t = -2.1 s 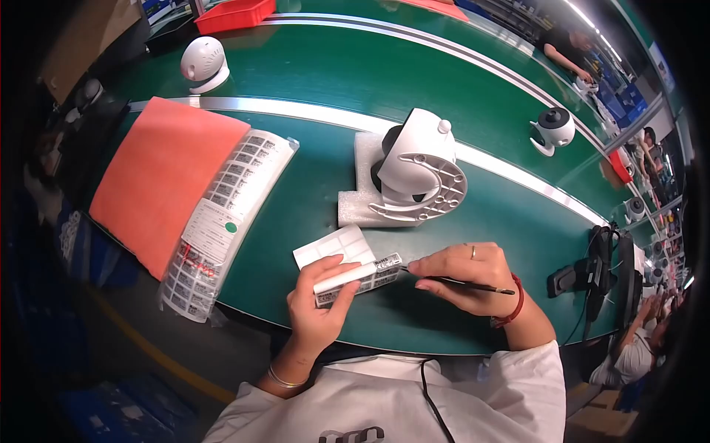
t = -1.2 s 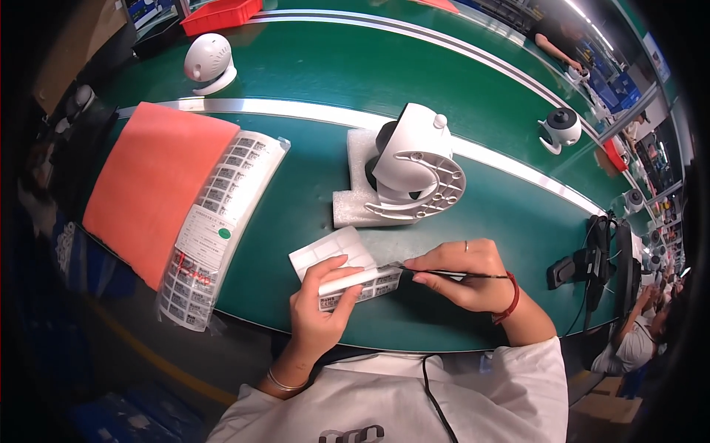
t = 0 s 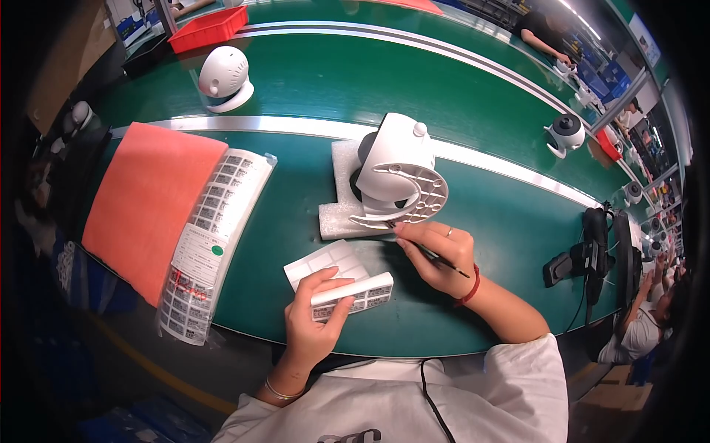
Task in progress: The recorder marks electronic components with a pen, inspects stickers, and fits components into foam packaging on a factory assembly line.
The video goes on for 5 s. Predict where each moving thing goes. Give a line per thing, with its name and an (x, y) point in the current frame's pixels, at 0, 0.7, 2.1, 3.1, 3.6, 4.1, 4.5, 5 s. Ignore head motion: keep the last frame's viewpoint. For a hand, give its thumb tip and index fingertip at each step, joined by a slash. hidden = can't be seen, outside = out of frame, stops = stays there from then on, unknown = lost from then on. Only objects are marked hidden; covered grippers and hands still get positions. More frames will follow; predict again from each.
folded sticker sheet: hidden (352, 290) (352, 289) (350, 291) (340, 282) (369, 296) (383, 297) (388, 285)
black tweezers: (433, 253) (419, 274) hidden (383, 93) (422, 168) (425, 308) (442, 278) (484, 270)
white round camera with stand: (399, 169) (399, 169) (477, 98) (518, 118) stops
white round camera with stand: (225, 76) (225, 76) (225, 76) (364, 82) (390, 176) (395, 174) stops
right hand: (404, 241)/(400, 231) (410, 249)/(402, 236) (444, 124)/(461, 130) (382, 111)/(395, 102) (427, 187)/(434, 165) (399, 299)/(395, 281) (422, 285)/(423, 270) (445, 284)/(448, 255)

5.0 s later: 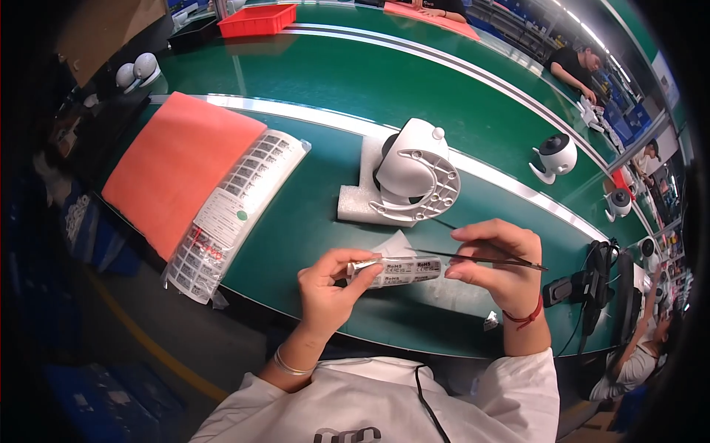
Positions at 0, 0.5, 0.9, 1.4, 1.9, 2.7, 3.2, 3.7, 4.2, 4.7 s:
folded sticker sheet: (396, 269) (388, 266) (391, 267) (377, 266) (377, 271) stops
black tweezers: (486, 258) (457, 295) (454, 297) (439, 273) (424, 261) (443, 235) (408, 251) (421, 245) (432, 258) (421, 252)
left hand: (375, 264)/(372, 252) (379, 270)/(375, 251) (380, 274)/(368, 234) (368, 280)/(345, 233) (367, 284)/(351, 242) (365, 285)/(351, 247) (367, 284)/(355, 248) (366, 285)/(355, 252) (365, 287)/(356, 257) (365, 287)/(357, 258)
right hand: (450, 267)/(455, 241) (428, 294)/(422, 275) (425, 293)/(420, 281) (435, 273)/(423, 255) (425, 258)/(415, 238) (428, 237)/(428, 226) (408, 247)/(403, 234) (418, 253)/(417, 236) (426, 246)/(424, 232) (415, 249)/(416, 239)

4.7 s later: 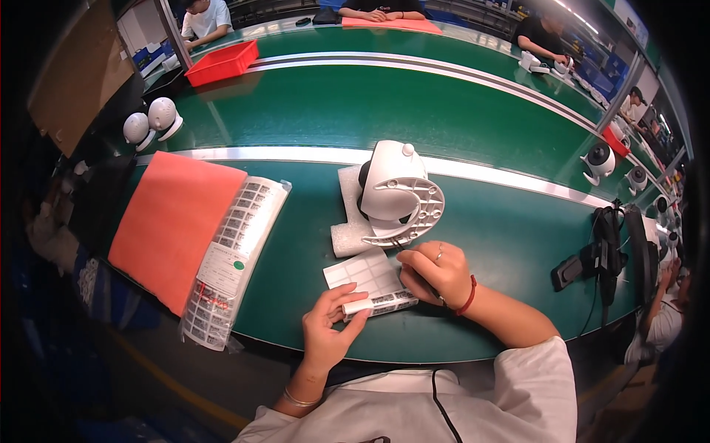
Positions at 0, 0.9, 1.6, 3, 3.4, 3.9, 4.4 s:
black tweezers: (414, 269) (438, 188) hidden (449, 161) stops
white round camera with stand: (401, 192) (395, 189) (457, 115) (507, 111) stops
right hand: (408, 267)/(405, 258) (435, 190)/(431, 173) (452, 151)/(452, 151) (450, 164)/(450, 159) (452, 160)/(452, 159) stops

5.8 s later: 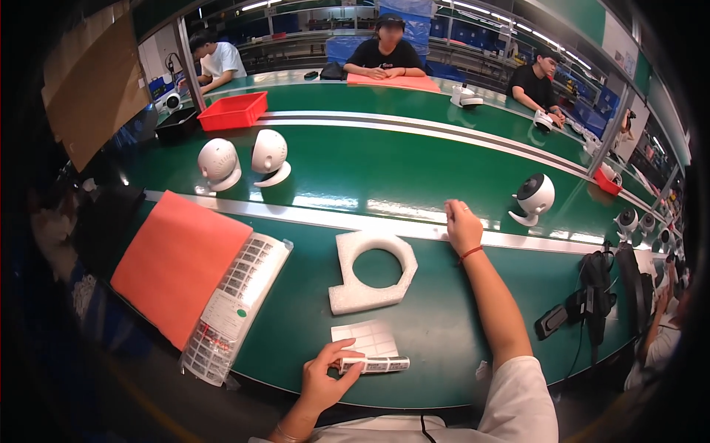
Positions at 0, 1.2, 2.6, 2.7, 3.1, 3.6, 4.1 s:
folded sticker sheet: (372, 360) (369, 369) (352, 346) (355, 346) (357, 345) (355, 336) (363, 341)
black tweezers: hidden hidden (396, 347) (400, 345) (444, 313) (432, 328) (425, 339)
white round camera with stand: (271, 156) (305, 148) (391, 249) stops
left hand: (363, 363)/(352, 340) (373, 378)/(367, 357) (357, 346)/(343, 325) (360, 345)/(352, 332) (349, 338)/(343, 333) (357, 337)/(339, 319) (367, 344)/(343, 313)
right hand: (448, 208)/(448, 205) (319, 177)/(322, 175) (376, 341)/(379, 334) (379, 342)/(382, 335) (422, 315)/(432, 313) (426, 337)/(426, 322) (404, 339)/(396, 329)

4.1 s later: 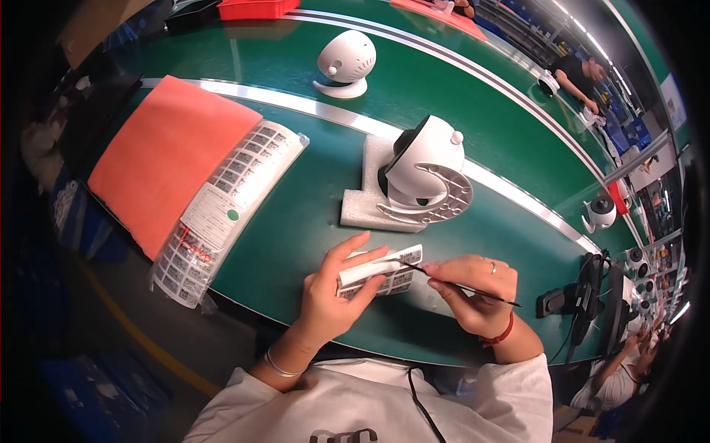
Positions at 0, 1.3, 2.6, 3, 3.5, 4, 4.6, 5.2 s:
folded sticker sheet: (379, 272) (360, 283) (363, 282) (364, 284) (364, 283) (361, 283) (364, 283) (356, 277)
black tweezers: (460, 286) (431, 264) (424, 256) (444, 263) (447, 166) hidden hidden hidden
white round camera with stand: (427, 169) (427, 169) (427, 169) (427, 169) (428, 166) (396, 59) (404, 71) (404, 71)
white round camera with stand: (346, 62) (346, 62) (346, 62) (346, 62) (346, 62) (346, 62) (494, 112) (512, 119)
left hand: (382, 277)/(363, 234) (370, 297)/(360, 258) (371, 296)/(365, 261) (372, 298)/(367, 266) (379, 299)/(375, 271) (380, 302)/(376, 277) (378, 301)/(372, 268) (371, 290)/(361, 255)
right hand: (434, 281)/(432, 267) (431, 258)/(422, 248) (420, 250)/(415, 236) (437, 259)/(431, 242) (445, 181)/(457, 170) (375, 83)/(379, 88) (460, 160)/(459, 146) (495, 154)/(498, 142)

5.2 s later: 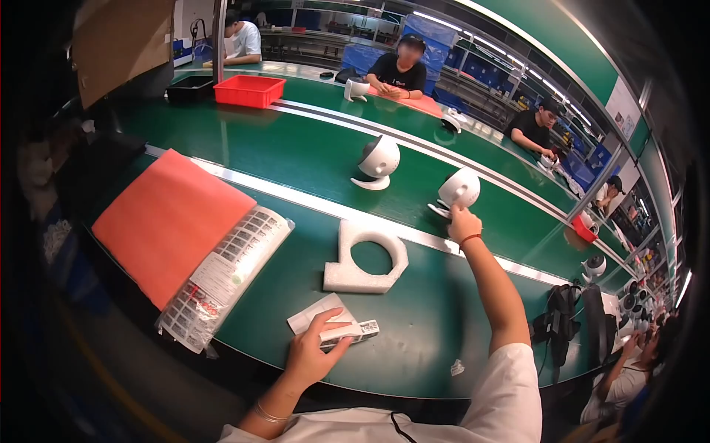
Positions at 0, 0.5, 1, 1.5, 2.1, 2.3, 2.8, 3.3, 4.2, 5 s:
folded sticker sheet: (338, 329) (323, 360) (357, 352) (358, 348) (358, 321) (358, 326) (348, 316) (340, 310) (326, 325) (328, 328)
black tweezers: hidden hidden (408, 247) (419, 240) (406, 326) (409, 328) (455, 291) (436, 301) (405, 324) (400, 320)
white round camera with stand: (458, 192) (436, 210) (390, 236) (391, 224) (386, 245) stops
left hand: (351, 339)/(341, 311) (330, 370)/(282, 337) (364, 356)/(355, 322) (362, 352)/(345, 313) (351, 319)/(345, 312) (353, 319)/(348, 311) (342, 310)/(327, 286) (338, 304)/(322, 279) (331, 334)/(318, 309) (332, 338)/(322, 315)
right hand: (453, 223)/(454, 213) (442, 239)/(442, 229) (403, 265)/(406, 247) (405, 248)/(411, 232) (377, 318)/(382, 306) (377, 318)/(382, 313) (439, 274)/(420, 285) (402, 316)/(398, 288) (400, 315)/(390, 301) (393, 303)/(384, 292)

